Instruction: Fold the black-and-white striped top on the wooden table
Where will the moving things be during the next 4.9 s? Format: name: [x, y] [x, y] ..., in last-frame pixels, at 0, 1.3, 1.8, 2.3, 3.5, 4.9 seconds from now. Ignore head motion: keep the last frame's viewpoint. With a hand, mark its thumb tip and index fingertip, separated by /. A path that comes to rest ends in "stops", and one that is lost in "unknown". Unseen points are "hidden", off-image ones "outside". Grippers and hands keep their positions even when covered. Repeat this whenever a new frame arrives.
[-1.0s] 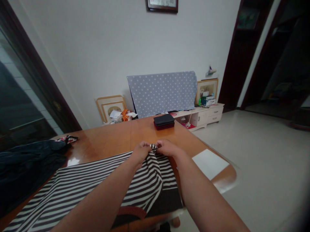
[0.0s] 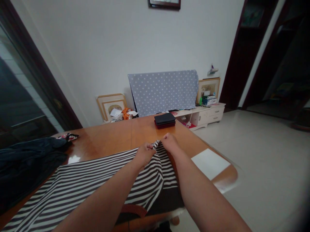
black-and-white striped top: [102, 177] [104, 178] [106, 177] [110, 184] stops
left hand: [156, 152]/[154, 150] [155, 159]/[157, 159] [158, 181]/[160, 181] [159, 160]/[159, 151] [75, 180]/[73, 171] [50, 189]/[50, 177]
right hand: [163, 141]/[163, 141] [157, 144]/[155, 145] [157, 145]/[155, 144] [157, 144]/[155, 144] [155, 147]/[154, 147] [161, 148]/[163, 149]

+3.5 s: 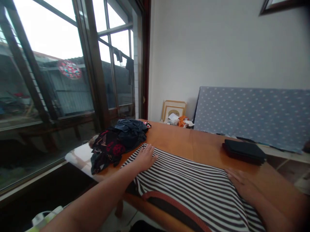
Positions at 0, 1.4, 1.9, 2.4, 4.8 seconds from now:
left hand: [158, 157]/[154, 149] [145, 153]/[144, 145] [141, 172]/[144, 160] [131, 169]/[136, 163] [131, 183]/[131, 180]
right hand: [229, 174]/[225, 172] [249, 184]/[244, 185] [225, 209]/[230, 196] [223, 228]/[223, 213] [135, 203]/[136, 198]

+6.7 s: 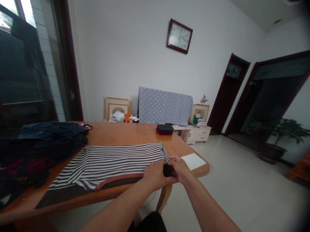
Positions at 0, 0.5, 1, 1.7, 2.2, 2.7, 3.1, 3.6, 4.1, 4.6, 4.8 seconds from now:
black-and-white striped top: [119, 164] [119, 164] [116, 166] [97, 171] [87, 175] [98, 171] [104, 169] [136, 161] [136, 160] stops
left hand: [174, 179]/[165, 166] [159, 164]/[159, 166] [150, 165]/[151, 161] [56, 192]/[58, 179] [38, 204]/[43, 190] [52, 189]/[54, 184] [67, 184]/[69, 179] [107, 172]/[110, 172] [108, 176]/[110, 175] [105, 174]/[107, 177] [107, 173]/[110, 169]

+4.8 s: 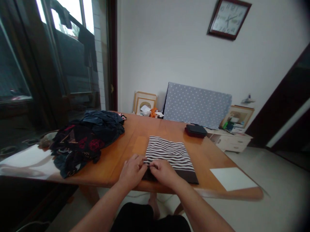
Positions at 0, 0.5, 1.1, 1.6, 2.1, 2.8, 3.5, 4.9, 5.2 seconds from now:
left hand: [145, 164]/[147, 161] [145, 163]/[147, 159] [153, 162]/[154, 163] [167, 172]/[167, 158] [167, 173]/[167, 158] [167, 173]/[167, 158] [167, 173]/[164, 157] [167, 173]/[167, 158] [167, 172]/[167, 158]
right hand: [153, 168]/[150, 170] [188, 162]/[192, 160] [189, 162]/[189, 155] [185, 157]/[185, 153] [177, 146]/[180, 143] [164, 143]/[165, 140] [151, 143]/[151, 139] [183, 156]/[184, 150] [198, 157]/[193, 156]

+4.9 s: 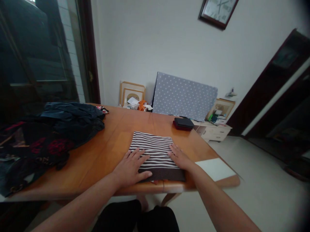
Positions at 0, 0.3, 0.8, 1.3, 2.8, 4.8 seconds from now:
left hand: [150, 175]/[151, 157] [150, 174]/[151, 157] [157, 153]/[154, 150] [177, 146]/[176, 141] [156, 153]/[155, 144] [136, 185]/[136, 164]
right hand: [169, 152]/[171, 146] [183, 153]/[179, 152] [180, 174]/[179, 176] [172, 174]/[171, 171] [160, 185]/[158, 179] [163, 166]/[159, 162]

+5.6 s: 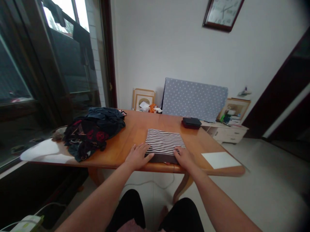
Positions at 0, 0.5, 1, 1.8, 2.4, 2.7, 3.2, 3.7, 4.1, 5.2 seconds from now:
black-and-white striped top: [165, 144] [165, 144] [166, 145] [165, 140] [171, 136] [166, 147] stops
left hand: [153, 155]/[151, 147] [153, 157]/[151, 149] [165, 163]/[165, 152] [157, 156]/[159, 150] [150, 115]/[150, 112] [152, 117]/[152, 116] [158, 120]/[157, 122] [157, 121]/[156, 123] [143, 138]/[143, 139] [144, 150]/[143, 153]
right hand: [176, 151]/[175, 149] [195, 151]/[191, 150] [185, 155]/[188, 157] [187, 139]/[185, 137] [203, 126]/[198, 117] [200, 134]/[195, 125] [189, 135]/[187, 130] [185, 135]/[185, 133] [181, 137]/[181, 136] [161, 142]/[159, 142]

